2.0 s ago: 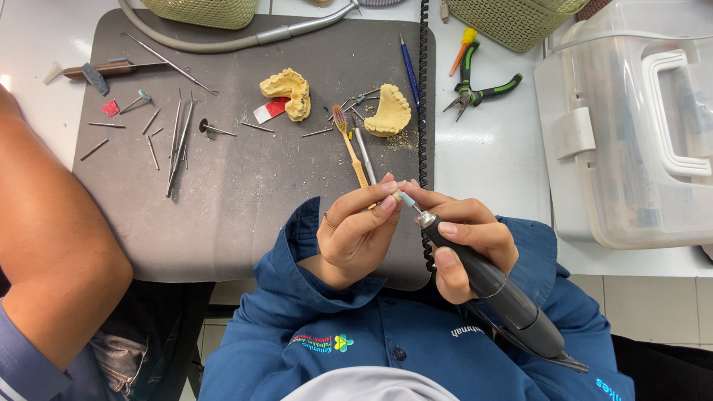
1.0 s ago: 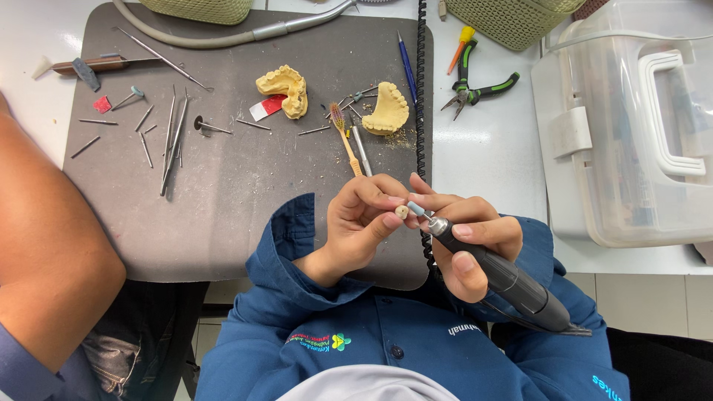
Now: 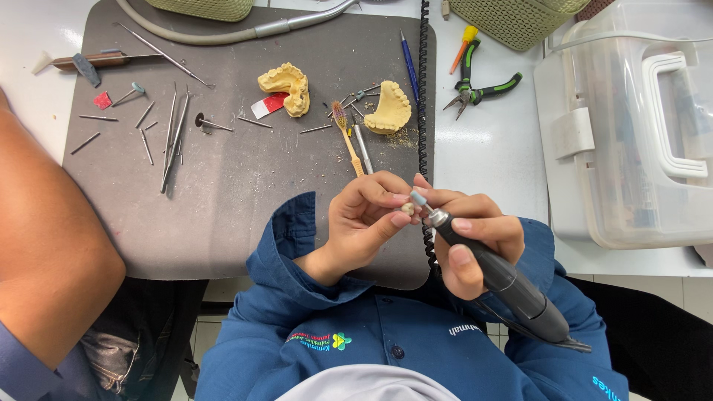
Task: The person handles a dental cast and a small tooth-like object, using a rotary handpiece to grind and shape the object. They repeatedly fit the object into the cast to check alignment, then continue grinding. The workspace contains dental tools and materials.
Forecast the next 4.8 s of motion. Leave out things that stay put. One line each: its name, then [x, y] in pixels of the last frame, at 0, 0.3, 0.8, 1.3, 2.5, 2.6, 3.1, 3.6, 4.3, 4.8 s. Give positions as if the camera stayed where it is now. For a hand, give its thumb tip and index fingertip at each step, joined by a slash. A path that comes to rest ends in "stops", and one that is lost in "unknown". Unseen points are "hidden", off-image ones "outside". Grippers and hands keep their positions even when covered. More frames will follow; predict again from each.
black rotary handpiece: [499, 276] [503, 267] [494, 268] [496, 278] [483, 291] stops
small tooth-like crown: [408, 208] [396, 209] [387, 215] [396, 229] [406, 227] stops
left hand: [403, 217]/[398, 203] [389, 215]/[394, 198] [374, 218]/[385, 205] [382, 226]/[391, 215] [403, 241]/[392, 225] stops
right hand: [462, 247]/[466, 222] [473, 238]/[478, 213] [471, 246]/[476, 221] [476, 265]/[479, 237] [450, 273]/[459, 249] stops

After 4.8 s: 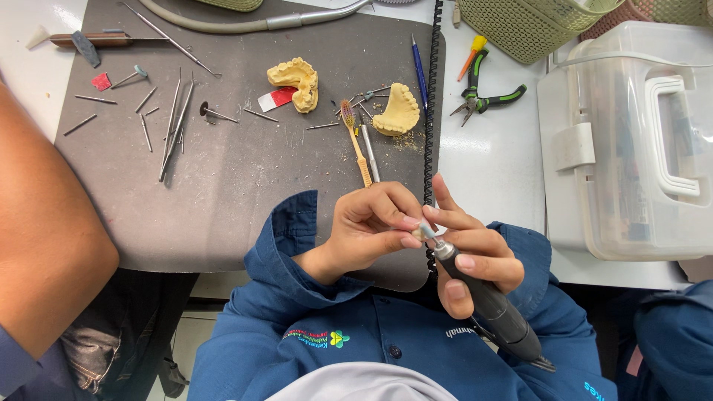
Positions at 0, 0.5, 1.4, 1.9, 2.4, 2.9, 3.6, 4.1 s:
black rotary handpiece: [488, 300] [487, 300] [494, 294] [491, 298] [489, 298] [490, 296] [492, 292] [497, 277]
small tooth-like crown: [418, 233] [418, 234] [415, 226] [409, 226] [408, 219] [411, 220] [411, 219] [405, 184]
left hand: [415, 243]/[407, 229] [415, 244]/[409, 230] [404, 231]/[405, 211] [401, 226]/[404, 215] [394, 220]/[400, 210] [399, 223]/[405, 213] [414, 234]/[401, 211] [405, 195]/[395, 184]
right hand: [460, 280]/[471, 258] [458, 280]/[469, 260] [467, 272]/[477, 250] [464, 281]/[474, 257] [463, 279]/[473, 257] [466, 278]/[476, 254] [466, 270]/[475, 245] [469, 248]/[479, 224]

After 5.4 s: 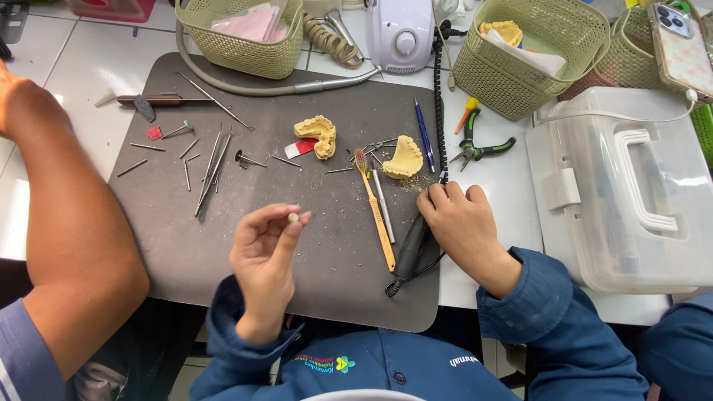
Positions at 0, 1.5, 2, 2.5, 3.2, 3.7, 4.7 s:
left hand: [296, 226]/[284, 212] [335, 148]/[327, 122] [336, 151]/[331, 130] [336, 147]/[327, 143] [336, 145]/[328, 147] [338, 146]/[329, 147] [339, 158]/[303, 118]
right hand: [436, 208]/[431, 198] [434, 151]/[435, 154] [435, 151]/[436, 155] [436, 152]/[436, 155] [435, 152]/[436, 158] [436, 152]/[436, 158] [403, 188]/[419, 151]

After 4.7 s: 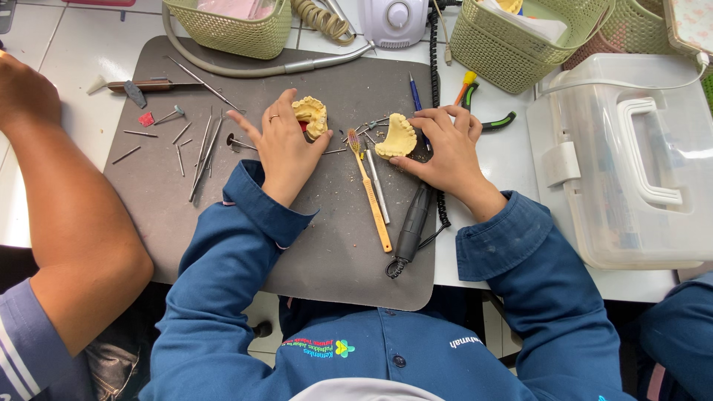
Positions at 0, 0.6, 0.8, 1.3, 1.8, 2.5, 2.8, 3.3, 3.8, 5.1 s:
yellow lower dental cast: [310, 116] [380, 168] [388, 179] [386, 183] [385, 185] [437, 203] [444, 233] [454, 248] [449, 286] [454, 281]
yellow upper dental cast with lettering: [398, 137] [429, 114] [412, 135] [395, 160] [394, 162] [486, 155] [512, 190] [512, 204] [513, 241] [513, 227]
left hand: [329, 135]/[289, 94] [371, 180]/[362, 112] [380, 189]/[371, 121] [379, 190]/[367, 119] [380, 190]/[357, 113] [427, 207]/[432, 100] [429, 229]/[459, 141] [441, 245]/[472, 162] [451, 321]/[472, 205] [463, 325]/[478, 188]
right hand: [394, 164]/[410, 125] [421, 147]/[448, 89] [428, 163]/[420, 125] [418, 180]/[397, 167] [405, 193]/[393, 167] [448, 245]/[495, 187] [442, 272]/[522, 241] [449, 261]/[529, 241] [480, 303]/[544, 302] [479, 284]/[555, 279]

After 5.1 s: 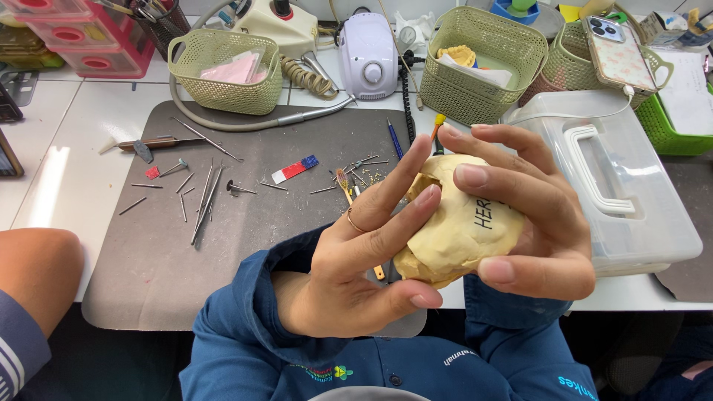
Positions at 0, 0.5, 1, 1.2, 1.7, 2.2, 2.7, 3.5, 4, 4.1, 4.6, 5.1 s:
yellow lower dental cast: [426, 267] [431, 257] [432, 246] [433, 246] [433, 251] [433, 266] [430, 264] [439, 277] [452, 265] [456, 252] [318, 189] [318, 199]
yellow upper dental cast with lettering: [463, 217] [467, 209] [462, 197] [464, 196] [466, 203] [470, 213] [470, 214] [476, 223] [505, 224] [534, 204] [376, 136] [364, 143]
left hand: [437, 304]/[436, 192] [434, 291]/[433, 184] [428, 270]/[429, 172] [428, 268]/[429, 171] [428, 276]/[429, 177] [435, 291]/[436, 192] [436, 296]/[438, 185] [443, 318]/[441, 196] [441, 304]/[446, 213] [427, 297]/[435, 216] [331, 207]/[316, 194] [328, 218]/[316, 203]
right hand: [448, 271]/[494, 250] [450, 264]/[497, 240] [437, 257]/[483, 230] [440, 266]/[480, 226] [436, 267]/[483, 237] [452, 274]/[479, 265] [445, 269]/[477, 258] [474, 302]/[480, 292] [449, 285]/[524, 275] [494, 326]/[586, 260] [369, 147]/[369, 113] [372, 154]/[369, 127]

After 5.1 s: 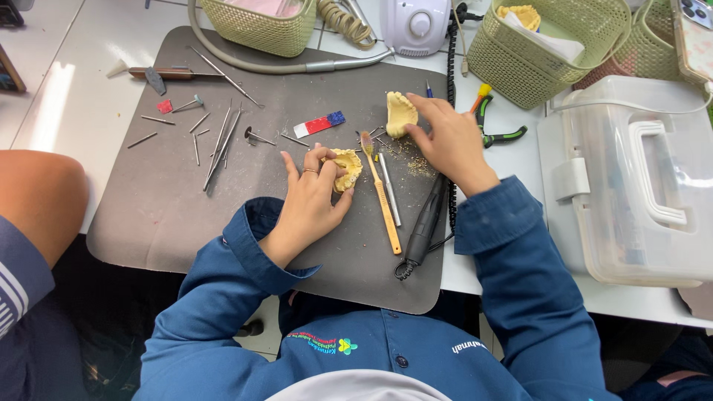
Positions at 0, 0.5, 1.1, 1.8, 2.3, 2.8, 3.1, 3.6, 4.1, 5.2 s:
black rotary handpiece: [427, 218] [427, 214] [451, 210] [492, 230] [563, 249] [533, 290] [534, 295] [536, 291] [531, 293] [530, 292]
small tooth-like crown: hidden hidden hidden [405, 202] [449, 204] [457, 223] [460, 233] stops
left hand: [350, 191]/[339, 173] [356, 177]/[344, 175] [354, 183]/[343, 182] [403, 214]/[403, 199] [440, 211]/[442, 190] [443, 234]/[448, 216] [449, 245]/[455, 223] [451, 243]/[449, 230] stops
right hand: [407, 128]/[409, 97] [449, 201]/[422, 182] [430, 181]/[447, 176] [459, 203]/[476, 185] [543, 231]/[556, 192] [512, 272]/[518, 244] [513, 276]/[516, 251] [512, 274]/[508, 250] [507, 273]/[505, 249] [514, 273]/[510, 250]

